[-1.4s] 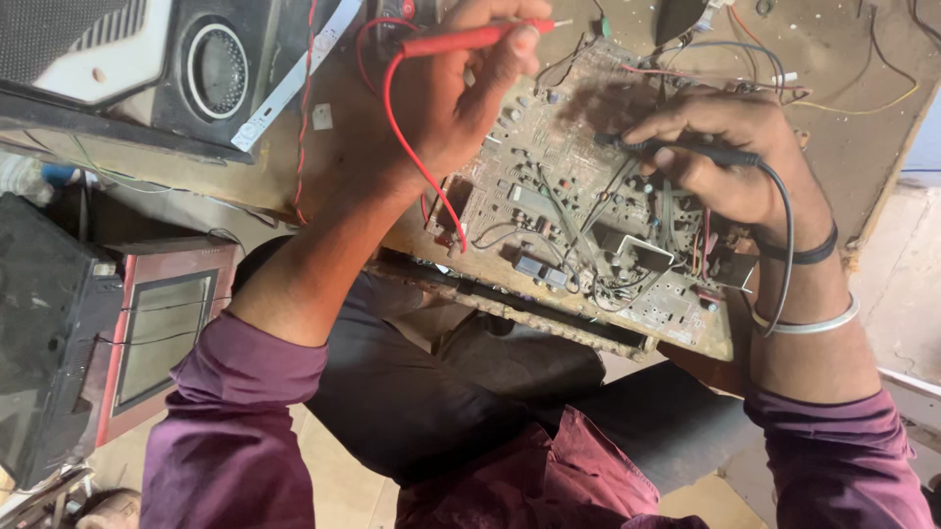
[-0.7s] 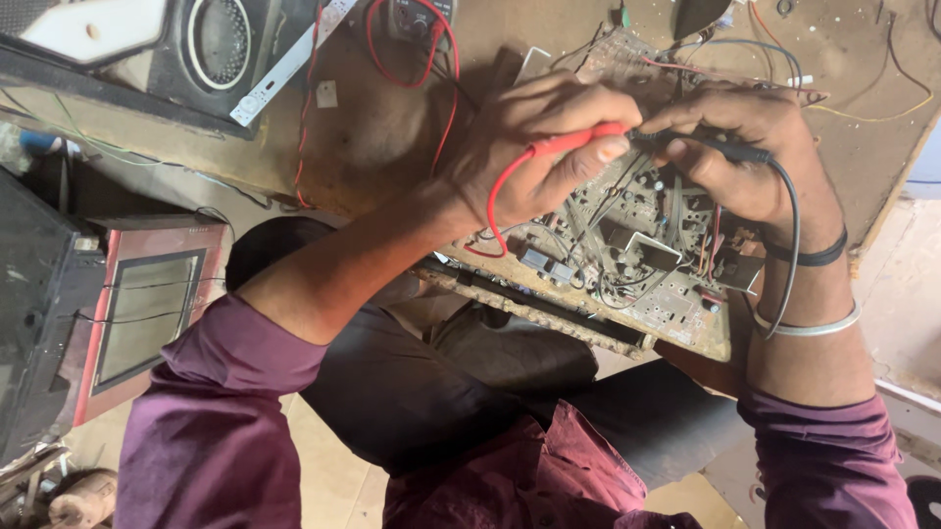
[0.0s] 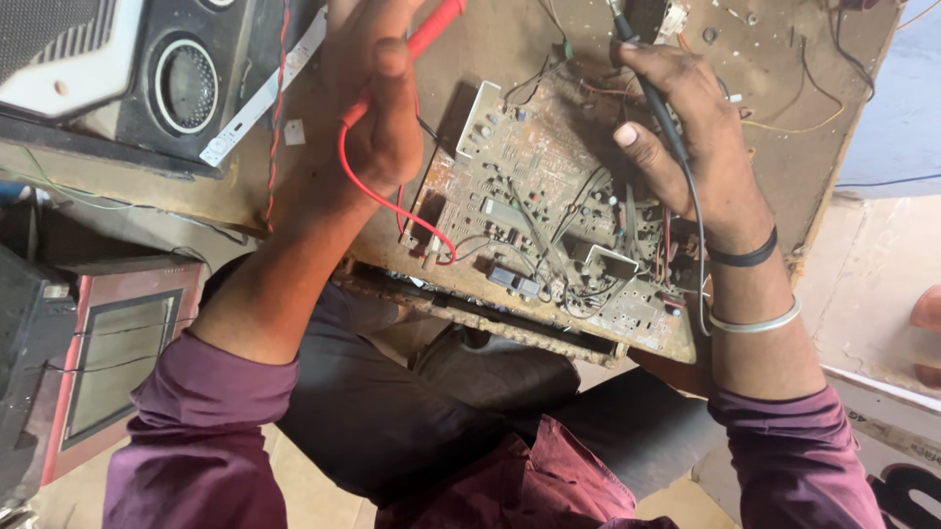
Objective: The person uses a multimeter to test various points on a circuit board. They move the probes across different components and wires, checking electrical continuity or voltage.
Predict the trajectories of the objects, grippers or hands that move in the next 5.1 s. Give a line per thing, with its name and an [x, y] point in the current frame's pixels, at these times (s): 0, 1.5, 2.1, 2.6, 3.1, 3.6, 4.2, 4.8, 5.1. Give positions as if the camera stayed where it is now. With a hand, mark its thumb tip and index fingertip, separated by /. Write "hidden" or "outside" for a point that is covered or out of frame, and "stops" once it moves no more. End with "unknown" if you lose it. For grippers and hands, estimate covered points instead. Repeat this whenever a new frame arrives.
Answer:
red multimeter probe: [412, 47] [530, 138] [540, 133] [524, 106] [515, 104] [524, 96] [544, 101] stops
black multimeter probe: [650, 91] [670, 81] [736, 35] [733, 120] [696, 107] [697, 133] [686, 104] [666, 105] [674, 110]
left hand: [390, 62]/outside [562, 132]/[548, 15] [551, 115]/[538, 8] [553, 101]/[550, 43] [547, 101]/[540, 42] [551, 112]/[540, 72] [541, 127]/[565, 80] [540, 131]/[571, 83] [538, 133]/[571, 86]
right hand: [613, 134]/[633, 63] [626, 130]/[655, 18] [720, 65]/outside [708, 106]/[684, 91] [658, 106]/[676, 93] [671, 124]/[672, 121] [650, 101]/[649, 74] [639, 114]/[637, 85] [640, 116]/[637, 90]

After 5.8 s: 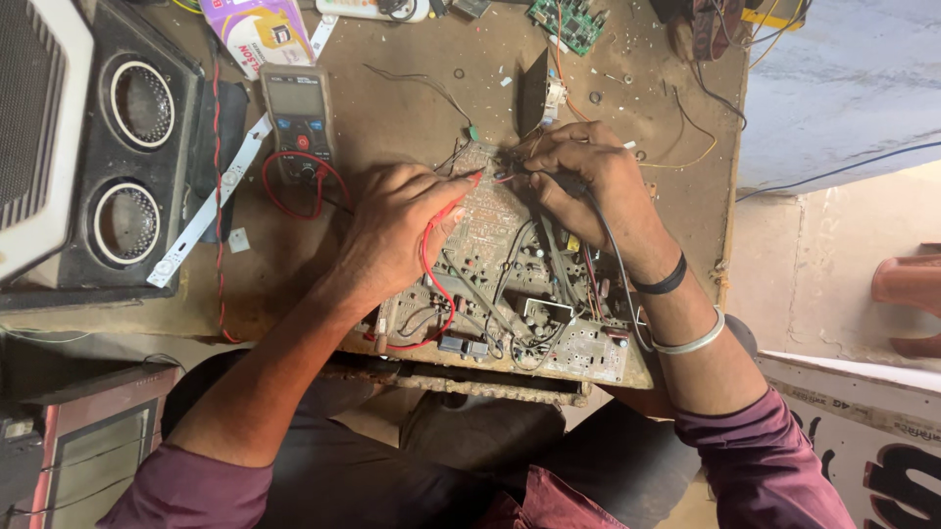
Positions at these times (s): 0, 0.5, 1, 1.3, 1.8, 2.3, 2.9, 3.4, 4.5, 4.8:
black multimeter probe: [565, 179] [574, 181] [585, 183] [579, 178] [576, 184] [575, 184] [572, 184] [573, 182] [587, 182] [579, 180]
left hand: [457, 218]/[467, 183] [458, 218]/[479, 178] stops
right hand: [536, 187]/[528, 165] [540, 189]/[536, 169] [549, 183]/[546, 167] [556, 185]/[553, 164] [552, 185]/[546, 169] [545, 191]/[546, 172] [547, 190]/[542, 172] [546, 187]/[543, 169] [562, 180]/[557, 174] [554, 181]/[549, 167]

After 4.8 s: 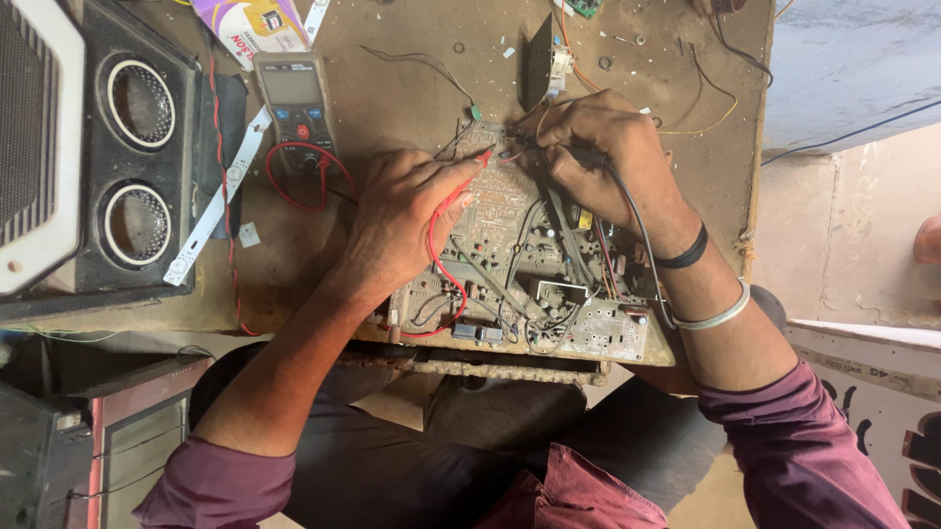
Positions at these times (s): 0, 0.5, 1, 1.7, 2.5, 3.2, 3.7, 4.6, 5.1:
red multimeter probe: [465, 179] [464, 180] [467, 181] [470, 182] [467, 185] [447, 175] [444, 195] [417, 214] [473, 408]
black multimeter probe: [584, 153] [578, 154] [586, 154] [580, 156] [585, 162] [615, 183] [587, 184] stops
left hand: [467, 204]/[477, 162] [465, 206]/[481, 162] [468, 207]/[482, 165] [468, 208]/[483, 167] [462, 209]/[482, 168] [450, 199]/[466, 150] [462, 195]/[466, 185] [400, 205]/[432, 211] [460, 395]/[476, 420]
right hand: [557, 155]/[550, 140] [550, 157]/[546, 143] [562, 150]/[557, 138] [557, 156]/[552, 144] [564, 158]/[554, 151] [587, 183]/[588, 185] [566, 189]/[556, 184] [565, 183]/[552, 179] [568, 177]/[549, 179]

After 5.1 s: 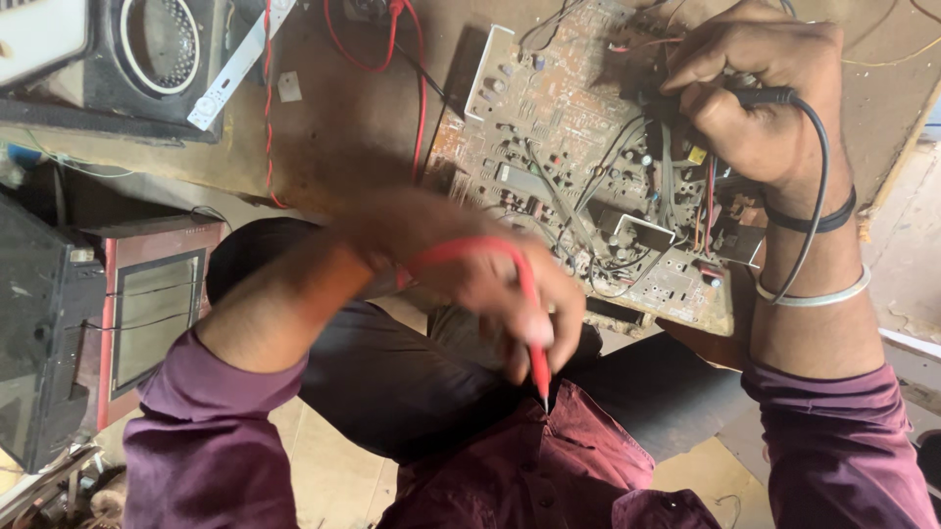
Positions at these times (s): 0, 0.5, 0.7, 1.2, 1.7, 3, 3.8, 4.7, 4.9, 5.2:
red multimeter probe: [537, 345] [490, 359] [417, 285] outside [508, 67] [521, 89] [516, 78] [517, 81] stops
black multimeter probe: [740, 97] [739, 96] [740, 94] [740, 82] [668, 113] [685, 111] [658, 129] stops
left hand: [530, 329]/[533, 357] [477, 412]/[439, 374] [344, 395]/[459, 378] outside/[455, 11] [524, 78]/[534, 70] [538, 95]/[546, 87] [537, 93]/[542, 73] [540, 91]/[538, 88] stops
right hand: [713, 90]/[685, 89] [699, 90]/[677, 84] [712, 95]/[682, 88] [713, 78]/[690, 68] [646, 126]/[632, 107] [663, 132]/[646, 104] [637, 153]/[622, 129] stops

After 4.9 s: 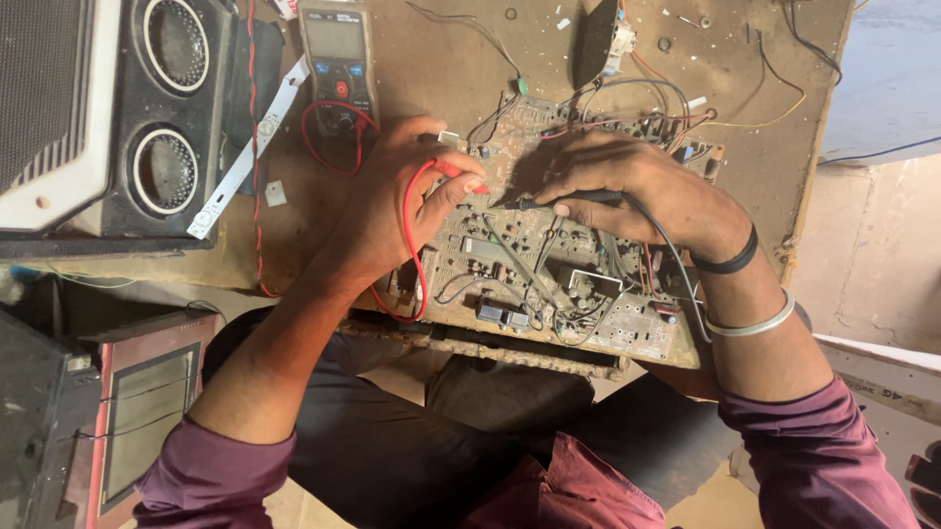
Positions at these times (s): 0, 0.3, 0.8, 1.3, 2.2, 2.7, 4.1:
red multimeter probe: [459, 175] [460, 176] [459, 177] [465, 180] [454, 178] [468, 192] [458, 181]
black multimeter probe: [573, 197] [574, 197] [573, 197] [580, 200] [593, 188] [581, 191] [588, 185]
left hand: [475, 184]/[476, 179] [476, 184]/[477, 178] [477, 185]/[476, 178] [479, 189]/[481, 180] [467, 189]/[466, 181] [487, 204]/[485, 196] [480, 194]/[474, 196]
right hand: [559, 218]/[542, 200] [561, 218]/[545, 198] [558, 218]/[543, 198] [568, 222]/[548, 204] [578, 205]/[562, 186] [569, 209]/[554, 192] [575, 201]/[560, 181]

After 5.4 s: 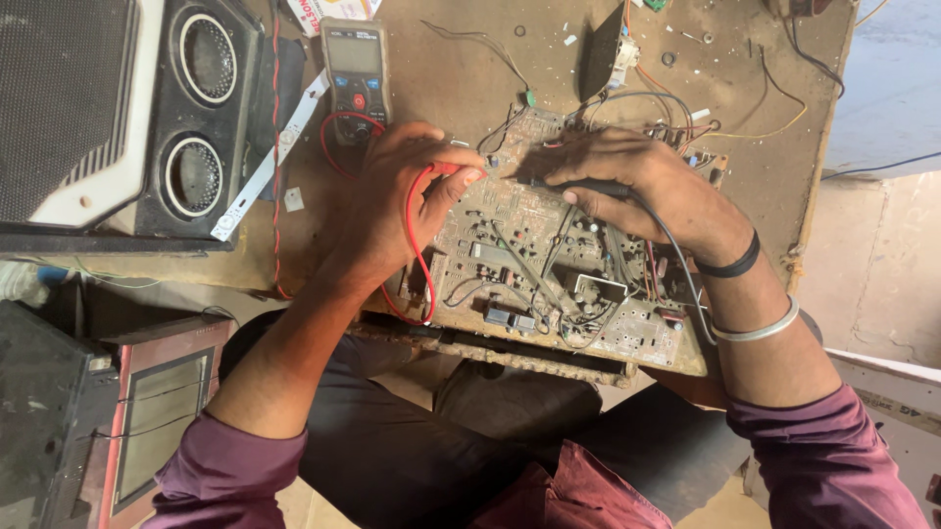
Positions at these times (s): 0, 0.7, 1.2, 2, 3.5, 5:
black multimeter probe: [585, 185] [580, 186] [581, 188] [582, 188] [610, 203] [600, 204]
left hand: [477, 177]/[477, 164] [480, 177]/[479, 163] [480, 173]/[479, 152] [462, 165]/[453, 166] [488, 191]/[479, 182] [487, 186]/[489, 168]
right hand: [570, 202]/[553, 178] [566, 203]/[546, 179] [567, 205]/[546, 178] [566, 204]/[550, 179] [607, 215]/[580, 207] [590, 217]/[575, 203]

